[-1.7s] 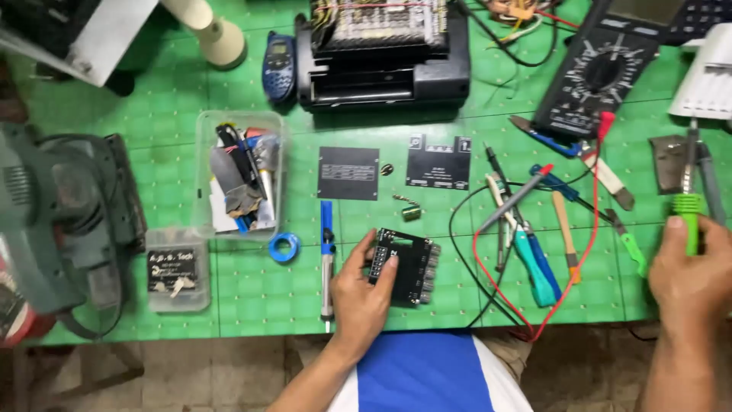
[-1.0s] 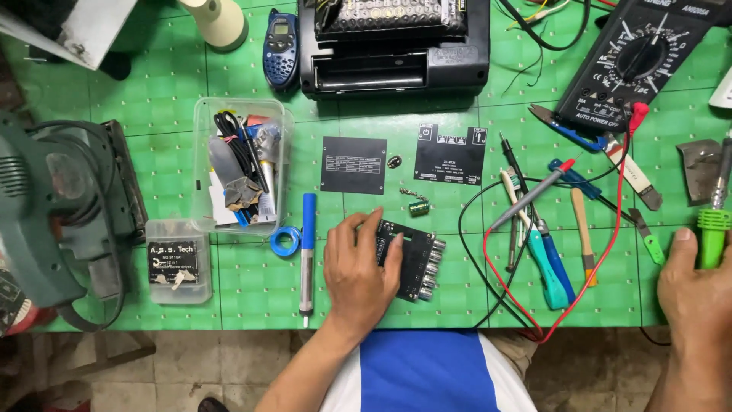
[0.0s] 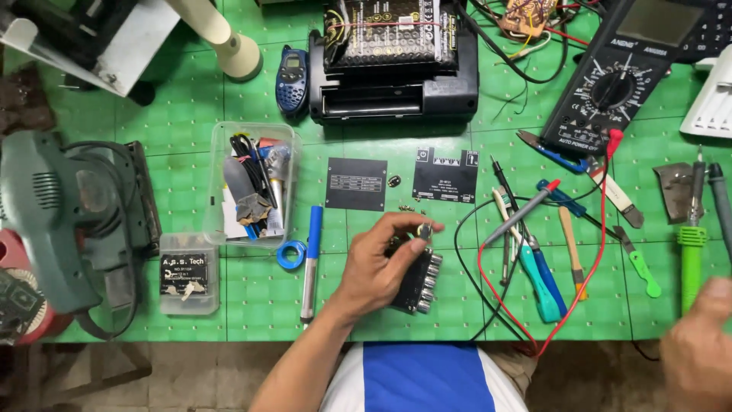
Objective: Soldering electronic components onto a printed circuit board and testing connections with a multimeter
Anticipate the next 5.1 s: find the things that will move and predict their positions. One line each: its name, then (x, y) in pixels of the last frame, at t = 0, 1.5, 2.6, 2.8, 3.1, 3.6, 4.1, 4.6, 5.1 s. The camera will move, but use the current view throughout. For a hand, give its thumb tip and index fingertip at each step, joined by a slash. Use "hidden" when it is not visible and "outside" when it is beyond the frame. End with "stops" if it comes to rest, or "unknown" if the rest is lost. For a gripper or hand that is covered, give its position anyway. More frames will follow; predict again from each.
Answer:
green-handled soldering iron: (691, 239) (691, 239) (686, 236) (691, 238) outside (573, 323) (547, 315) stops
small green capacitor: (423, 231) (423, 282) (440, 266) (433, 258) (431, 252) (439, 247) stops
left hand: (422, 241)/(431, 222) (423, 288)/(432, 272) (432, 269)/(446, 258) (424, 258)/(445, 253) (424, 253)/(435, 241) (429, 247)/(438, 237) (429, 249)/(438, 239) stops
right hand: (701, 288)/(713, 320) (443, 266)/(433, 265) (676, 257)/(695, 252) (688, 261)/(700, 255) (718, 283)/outside (586, 336)/(595, 320) (558, 329)/(562, 312) (555, 329)/(561, 314) (551, 328)/(561, 315)

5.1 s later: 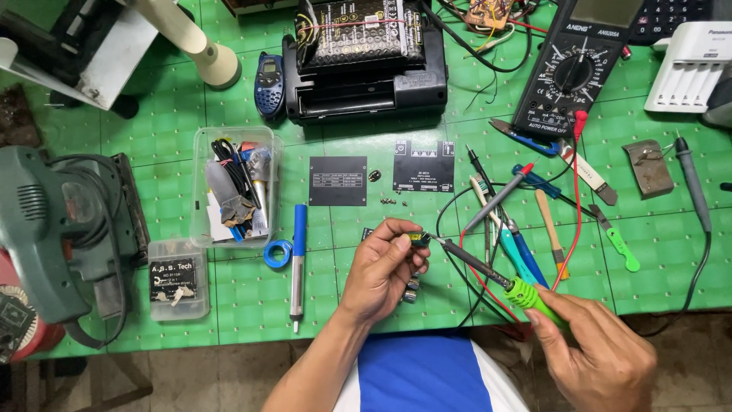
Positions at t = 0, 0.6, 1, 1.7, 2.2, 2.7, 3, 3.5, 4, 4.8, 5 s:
left hand: (409, 240)/(416, 231) (408, 240)/(417, 232) (406, 241)/(415, 233) (399, 238)/(408, 229) (399, 240)/(408, 230) (400, 238)/(407, 229) (400, 239)/(407, 228) (403, 243)/(407, 231) (412, 252)/(412, 239) (405, 249)/(402, 236) (405, 251)/(402, 238)

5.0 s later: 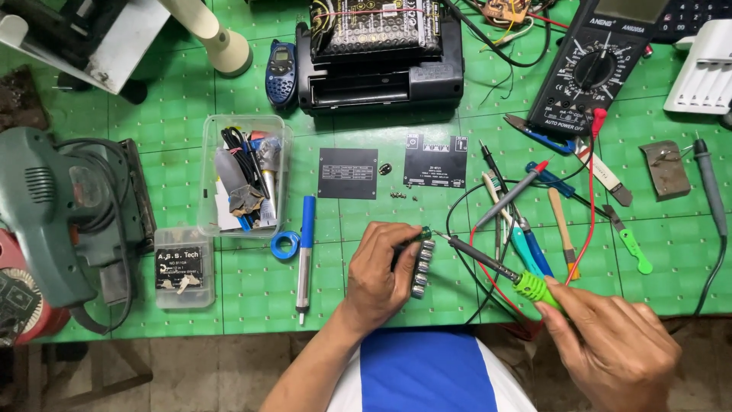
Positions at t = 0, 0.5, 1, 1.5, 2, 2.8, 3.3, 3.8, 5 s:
green-handled soldering iron: (532, 286) (536, 281) (534, 280) (533, 281) (533, 281) (684, 225) (694, 208) (687, 225) (679, 219)
small green capacitor: (423, 233) (423, 236) (424, 238) (419, 238) (421, 238) (393, 240) (386, 251) (384, 245) (375, 227)
left hand: (418, 244)/(416, 231) (415, 245)/(415, 232) (414, 248)/(415, 231) (411, 242)/(413, 229) (412, 242)/(416, 229) (382, 241)/(389, 231) (380, 258)/(381, 244) (386, 256)/(381, 233) (375, 236)/(386, 220)
right hand: (544, 294)/(552, 281) (546, 293)/(554, 276) (545, 289)/(553, 276) (544, 290)/(551, 277) (544, 290)/(551, 277) (673, 244)/(692, 239) (676, 229)/(701, 221) (658, 239)/(686, 241) (633, 262)/(641, 276)

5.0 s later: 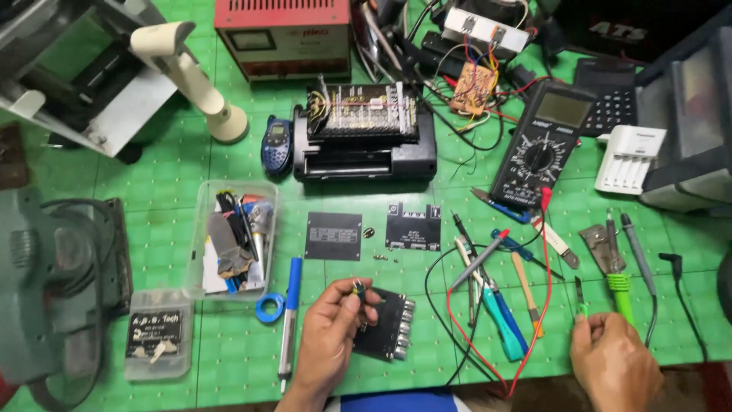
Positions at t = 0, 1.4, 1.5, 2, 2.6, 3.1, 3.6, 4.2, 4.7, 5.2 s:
small green capacitor: (358, 290) (384, 266) (384, 267) (385, 278) (382, 283) (365, 281) (370, 287) (377, 286) (365, 282) (374, 290)
light green craft knife: (581, 307) (414, 265) (413, 262) (404, 277) (397, 267) (390, 284) (403, 279) (413, 279) (422, 280) (391, 289)
left hand: (358, 299)/(368, 283) (378, 271)/(395, 255) (379, 271)/(396, 257) (379, 282)/(392, 271) (381, 288)/(393, 270) (375, 285)/(368, 262) (380, 288)/(370, 268) (387, 294)/(380, 273) (374, 292)/(370, 266) (385, 296)/(373, 272)
right hand: (583, 319)/(592, 332) (414, 266)/(417, 267) (417, 266)/(419, 268) (405, 278)/(410, 284) (405, 271)/(410, 276) (394, 284)/(397, 284) (404, 282)/(406, 279) (399, 280)/(400, 281) (410, 283)/(405, 277) (395, 293)/(396, 294)

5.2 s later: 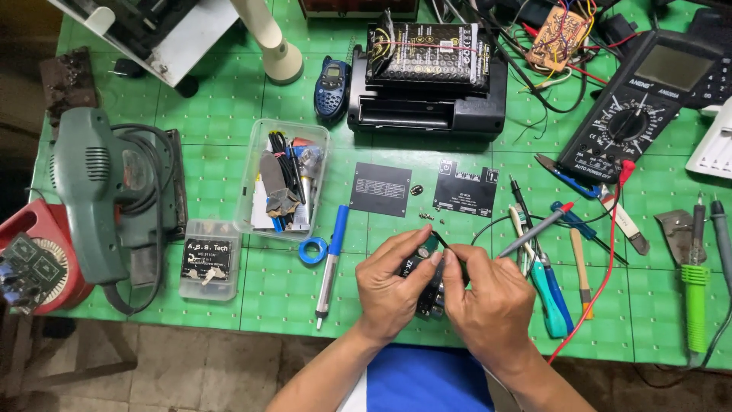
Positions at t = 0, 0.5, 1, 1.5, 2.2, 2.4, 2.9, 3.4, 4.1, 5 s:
small green capacitor: (427, 247) (425, 250) (428, 252) (413, 243) (396, 244) (407, 239) (433, 232) (430, 231) (456, 243) (462, 246)
light green craft knife: (447, 247) (449, 248) (446, 248) (561, 251) (611, 284) (608, 287) (619, 275) (603, 273) (603, 273) hidden
left hand: (437, 254)/(428, 229) (435, 259)/(426, 235) (438, 260)/(430, 239) (421, 252)/(411, 234) (405, 252)/(385, 240) (409, 247)/(406, 215) (440, 243)/(437, 227) (435, 240)/(434, 226) (460, 255)/(453, 238) (401, 289)/(395, 286)
right hand: (449, 252)/(450, 254) (452, 253)/(454, 257) (449, 252)/(456, 255) (571, 266)/(573, 256) (608, 300)/(621, 285) (602, 298)/(613, 287) (620, 298)/(626, 280) (607, 291)/(621, 278) (606, 290)/(620, 279) (614, 127)/(643, 120)

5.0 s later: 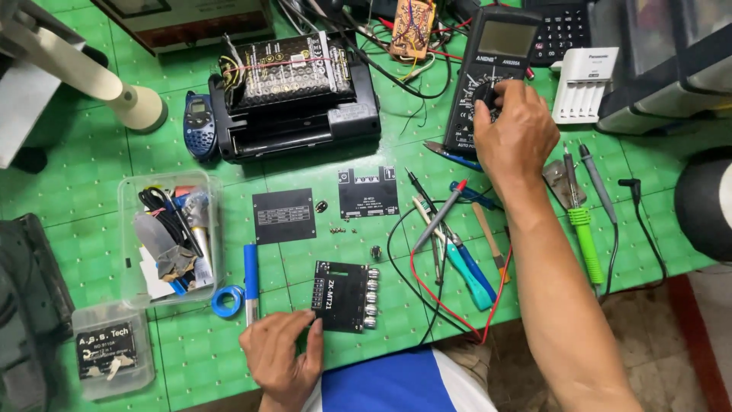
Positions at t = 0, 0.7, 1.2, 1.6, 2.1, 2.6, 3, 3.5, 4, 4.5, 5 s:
black digital multimeter: (489, 85) (490, 83) (489, 83) (484, 83) (483, 83) (483, 82) (484, 84) (479, 89) (481, 98) stops
grey test probe with red tip and lead: (440, 214) (440, 214) (440, 214) (440, 214) (440, 214) (440, 214) (440, 214) (440, 214) (440, 214) (440, 214) (454, 200)
left hand: (319, 319)/(312, 317) (311, 316)/(302, 310) (313, 314)/(301, 306) (313, 313)/(302, 306) (315, 314)/(302, 302) (316, 312)/(303, 301) (316, 313)/(303, 303) (314, 313)/(304, 304) (311, 318)/(301, 309) (333, 331)/(323, 322) (345, 328)/(338, 323)
right hand: (478, 104)/(498, 92) (482, 105)/(496, 95) (483, 105)/(495, 95) (479, 106)/(490, 93) (479, 105)/(489, 93) (479, 96)/(491, 101) (481, 92)/(493, 103) (477, 96)/(488, 102) (483, 223)/(470, 209) (460, 220)/(467, 235) (455, 209)/(465, 222)

